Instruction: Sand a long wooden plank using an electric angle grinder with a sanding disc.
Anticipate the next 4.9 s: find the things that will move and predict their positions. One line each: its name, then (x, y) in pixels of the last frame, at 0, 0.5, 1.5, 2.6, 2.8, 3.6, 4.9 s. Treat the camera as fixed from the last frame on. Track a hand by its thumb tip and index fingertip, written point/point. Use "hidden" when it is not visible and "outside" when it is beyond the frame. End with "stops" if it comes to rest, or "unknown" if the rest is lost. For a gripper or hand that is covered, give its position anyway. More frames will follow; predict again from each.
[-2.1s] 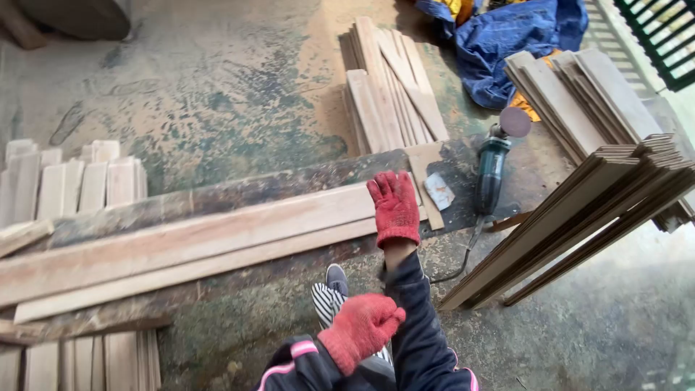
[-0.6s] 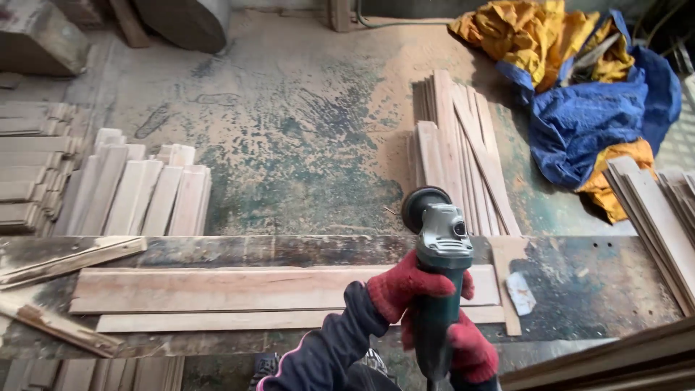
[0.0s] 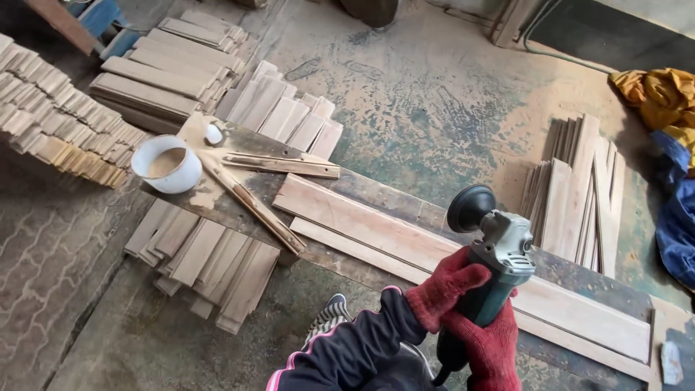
teal angle grinder with sanding disc: (489, 277) (457, 293) (405, 248) (353, 222) (335, 215) (356, 222) (363, 232)
left hand: (485, 275)/(500, 258) (474, 320)/(476, 291) (414, 286)/(414, 274) (374, 253)/(372, 244) (362, 241)/(355, 234) (377, 248)/(371, 241) (378, 259)/(377, 253)
right hand: (452, 318)/(471, 287) (440, 364)/(445, 337) (378, 302)/(402, 277) (338, 271)/(353, 249) (308, 257)/(330, 241) (330, 270)/(354, 258) (346, 284)/(364, 270)

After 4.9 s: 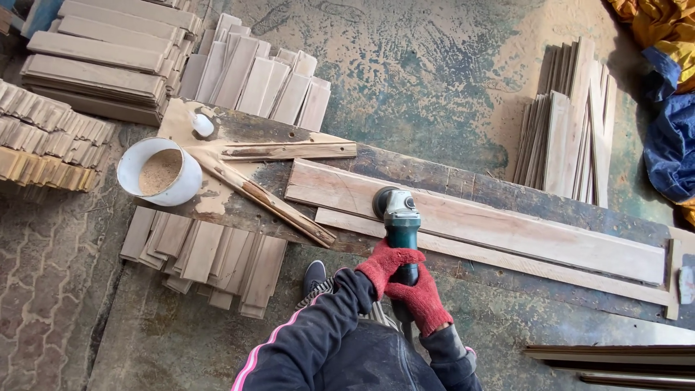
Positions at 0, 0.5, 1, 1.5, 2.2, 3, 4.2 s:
teal angle grinder with sanding disc: (402, 232) (425, 233) (446, 233) (354, 207) (361, 212) (356, 216) (333, 219)
left hand: (418, 259)/(412, 249) (441, 258)/(433, 247) (462, 258)/(455, 247) (370, 229)/(362, 221) (376, 245)/(375, 232) (371, 246)/(368, 236) (345, 254)/(352, 245)
right hand: (388, 288)/(399, 267) (410, 288)/(420, 271) (427, 286)/(436, 271) (323, 259)/(347, 245) (329, 263)/(345, 246) (326, 269)/(340, 249) (323, 278)/(337, 248)

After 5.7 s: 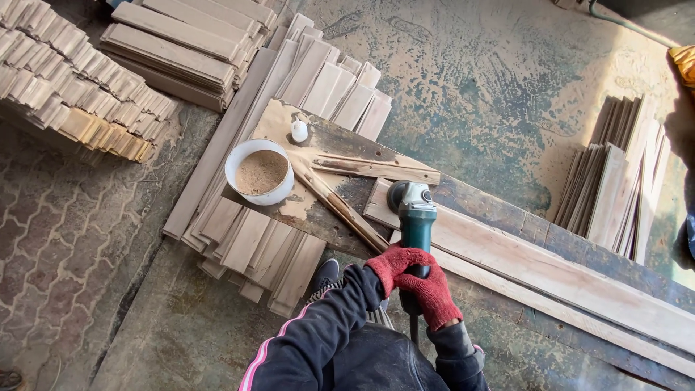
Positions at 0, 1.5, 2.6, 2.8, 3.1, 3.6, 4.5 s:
teal angle grinder with sanding disc: (416, 226) (430, 236) (492, 269) (476, 262) (421, 244) (399, 240) (444, 258)
left hand: (424, 257)/(419, 248) (438, 269)/(431, 259) (495, 302)/(488, 296) (480, 298)/(477, 294) (432, 278)/(425, 267) (422, 278)/(413, 267) (449, 296)/(450, 286)
right hand: (387, 279)/(401, 262) (398, 283)/(414, 265) (458, 308)/(468, 297) (445, 308)/(457, 288) (394, 301)/(405, 282) (375, 299)/(388, 278) (420, 313)/(430, 290)

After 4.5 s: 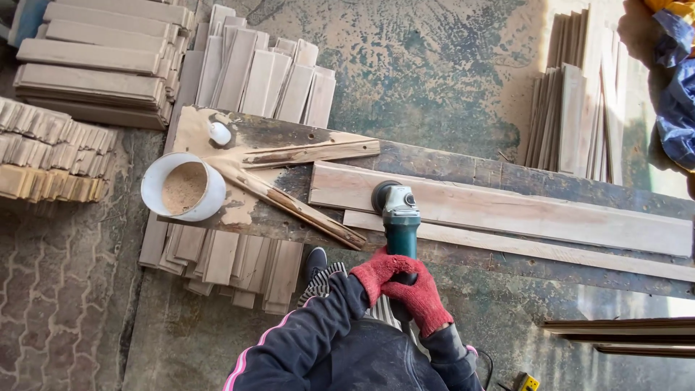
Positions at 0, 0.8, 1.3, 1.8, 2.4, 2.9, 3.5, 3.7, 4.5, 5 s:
teal angle grinder with sanding disc: (401, 229) (384, 222) (354, 205) (347, 203) (363, 202) (424, 218) (344, 208) (366, 209) (400, 215) (351, 225)
left hand: (410, 266)/(413, 256) (395, 259)/(398, 249) (376, 233)/(372, 225) (370, 231)/(366, 223) (383, 229)/(380, 220) (430, 252)/(431, 246) (368, 235)/(363, 228) (384, 226)/(377, 219) (413, 239)/(412, 234) (370, 248)/(370, 245)
right hand: (386, 290)/(395, 264) (372, 284)/(378, 258) (339, 269)/(344, 249) (327, 267)/(338, 244) (337, 258)/(351, 236) (403, 267)/(416, 250) (325, 271)/(334, 247) (346, 270)/(363, 249) (385, 269)/(395, 252) (347, 288)/(359, 255)

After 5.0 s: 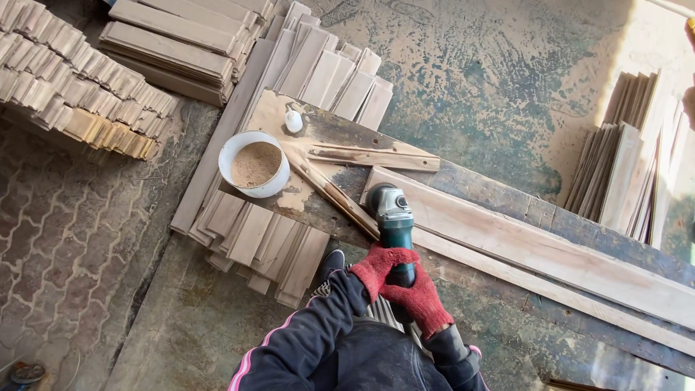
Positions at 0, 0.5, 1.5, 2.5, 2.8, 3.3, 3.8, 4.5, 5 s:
teal angle grinder with sanding disc: (395, 231) (423, 237) (504, 276) (415, 215) (489, 241) (531, 269) (447, 253) (384, 231) (501, 281)
left hand: (412, 258)/(409, 255) (436, 265)/(433, 255) (516, 303)/(509, 295) (427, 231)/(410, 226) (501, 261)/(488, 252) (550, 299)/(539, 292) (460, 281)/(456, 272) (403, 251)/(389, 240) (515, 311)/(505, 299)
right hand: (382, 292)/(396, 262) (403, 294)/(415, 276) (468, 317)/(473, 308) (396, 272)/(410, 252) (463, 291)/(476, 277) (497, 315)/(501, 301) (421, 305)/(430, 287) (360, 293)/(379, 272) (468, 328)/(474, 316)

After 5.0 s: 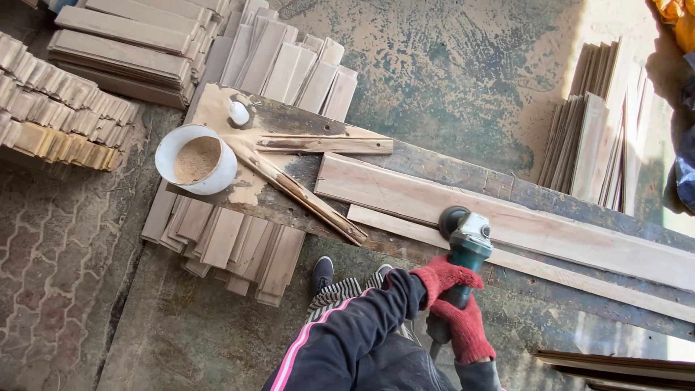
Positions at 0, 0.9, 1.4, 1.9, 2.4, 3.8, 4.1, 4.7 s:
teal angle grinder with sanding disc: (465, 255) (363, 222) (372, 215) (441, 227) (365, 218) (484, 233) (447, 231) (358, 215)
left hand: (476, 282)/(470, 273) (379, 246)/(378, 242) (393, 234)/(385, 227) (459, 252)/(457, 247) (383, 232)/(385, 229) (503, 249)/(493, 242) (465, 248)/(459, 243) (385, 222)/(375, 221)
right hand: (438, 306)/(445, 294) (358, 285)/(366, 260) (355, 278)/(371, 256) (428, 285)/(432, 269) (374, 283)/(373, 244) (458, 284)/(464, 272) (427, 291)/(434, 268) (350, 267)/(361, 236)

